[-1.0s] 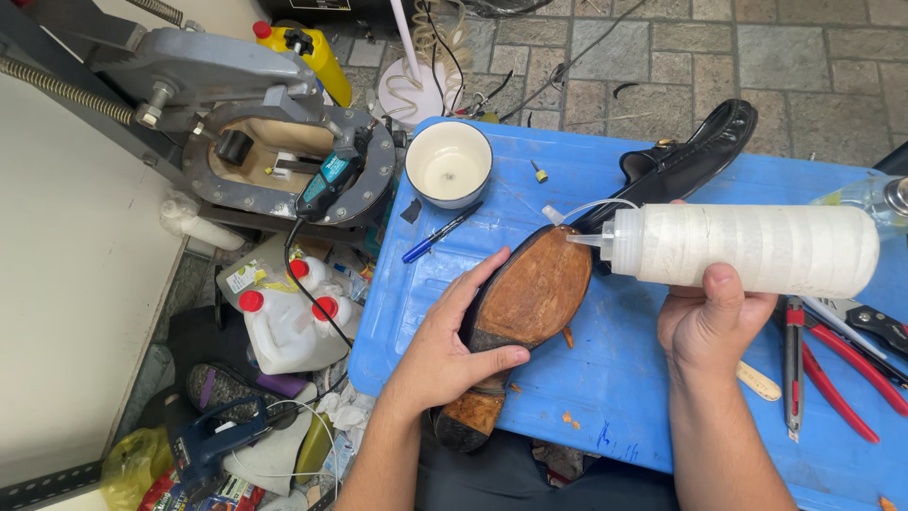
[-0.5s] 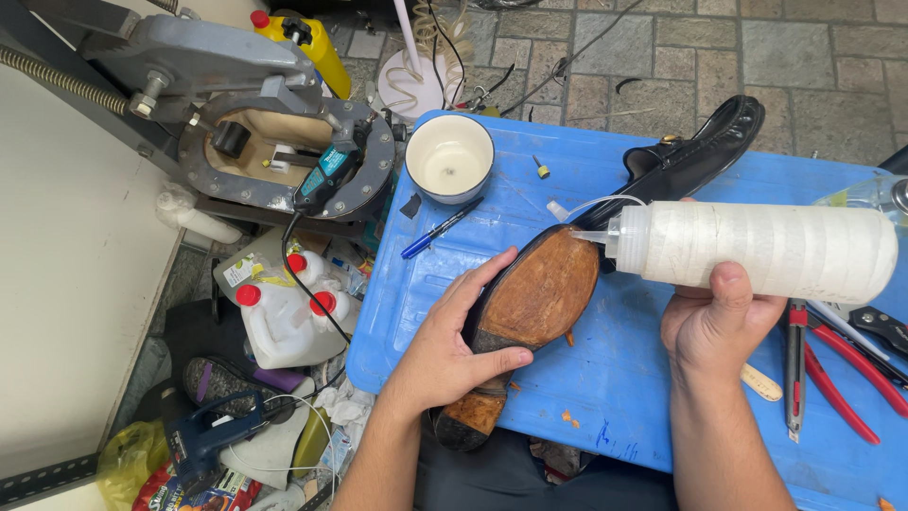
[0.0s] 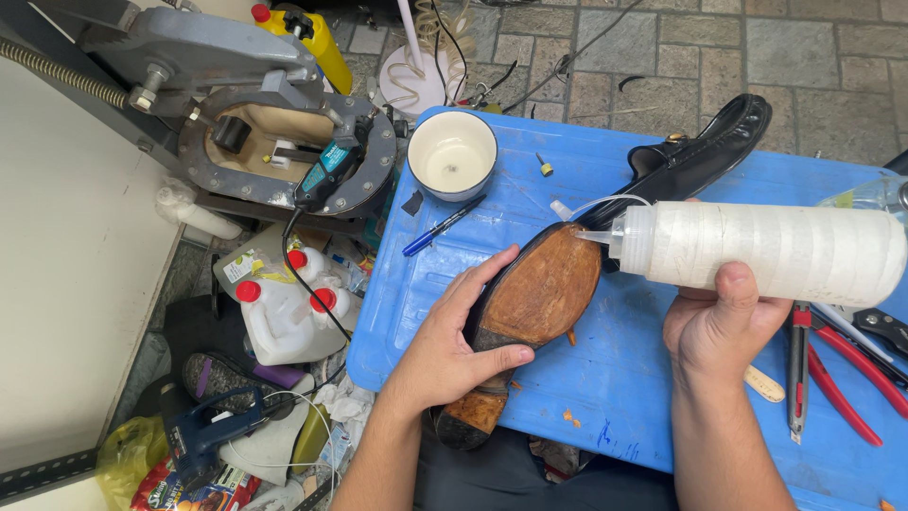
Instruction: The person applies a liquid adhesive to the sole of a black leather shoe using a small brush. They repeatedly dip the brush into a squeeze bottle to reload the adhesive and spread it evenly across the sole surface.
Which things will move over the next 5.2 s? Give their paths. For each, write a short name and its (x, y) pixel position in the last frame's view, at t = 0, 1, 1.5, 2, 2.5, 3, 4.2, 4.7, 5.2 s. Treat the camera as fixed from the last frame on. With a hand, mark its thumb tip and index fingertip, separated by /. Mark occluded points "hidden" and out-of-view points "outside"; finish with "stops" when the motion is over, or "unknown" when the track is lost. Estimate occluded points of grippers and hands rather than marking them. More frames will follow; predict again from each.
black shoe with exposed brown sole: (524, 309) (514, 312) (508, 314) (504, 319) (498, 319) (496, 319) (497, 328) (500, 339) (507, 361)
white plastic squeeze bottle: (760, 251) (735, 260) (714, 267) (686, 276) (667, 283) (705, 274) (759, 230) stops
small wooden-handled brush: (755, 378) (755, 378) (755, 378) (755, 378) (755, 378) (755, 378) (713, 354) (696, 355) (681, 327)
left hand: (536, 360)/(513, 249) (529, 362)/(508, 249) (528, 362)/(507, 251) (526, 357)/(502, 247) (518, 350)/(495, 242) (505, 352)/(496, 249) (512, 355)/(495, 247) (509, 373)/(492, 265) (520, 393)/(483, 290)
right hand: (737, 268)/(744, 232) (706, 277)/(720, 229) (685, 287)/(696, 238) (659, 300)/(673, 246) (639, 311)/(653, 259) (734, 296)/(689, 250) (727, 383)/(738, 360) (706, 356)/(724, 340) (662, 327)/(675, 305)

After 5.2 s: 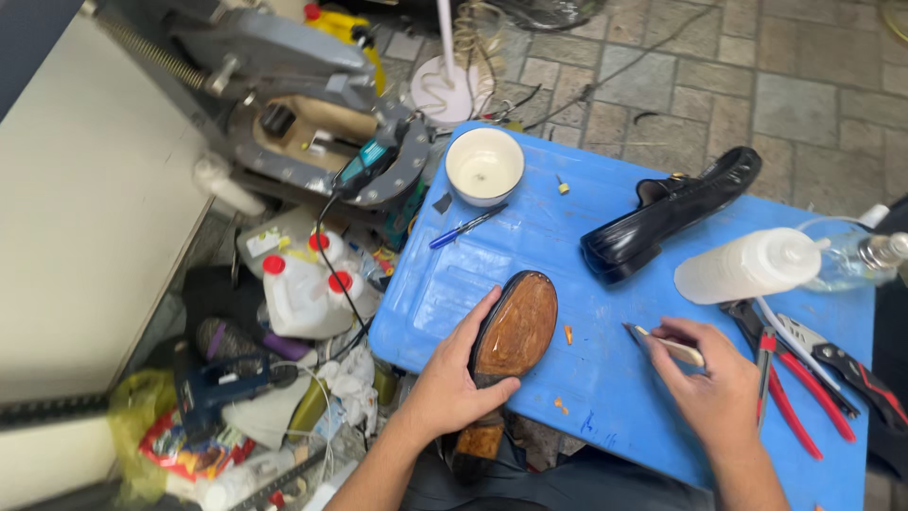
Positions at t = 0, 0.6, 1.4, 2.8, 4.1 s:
small wooden-handled brush: (667, 345) (611, 335) (584, 332) (589, 316) (585, 332)
right hand: (650, 342)/(664, 325) (579, 320)/(582, 302) (554, 321)/(557, 299) (564, 313)/(564, 294) (552, 329)/(552, 311)

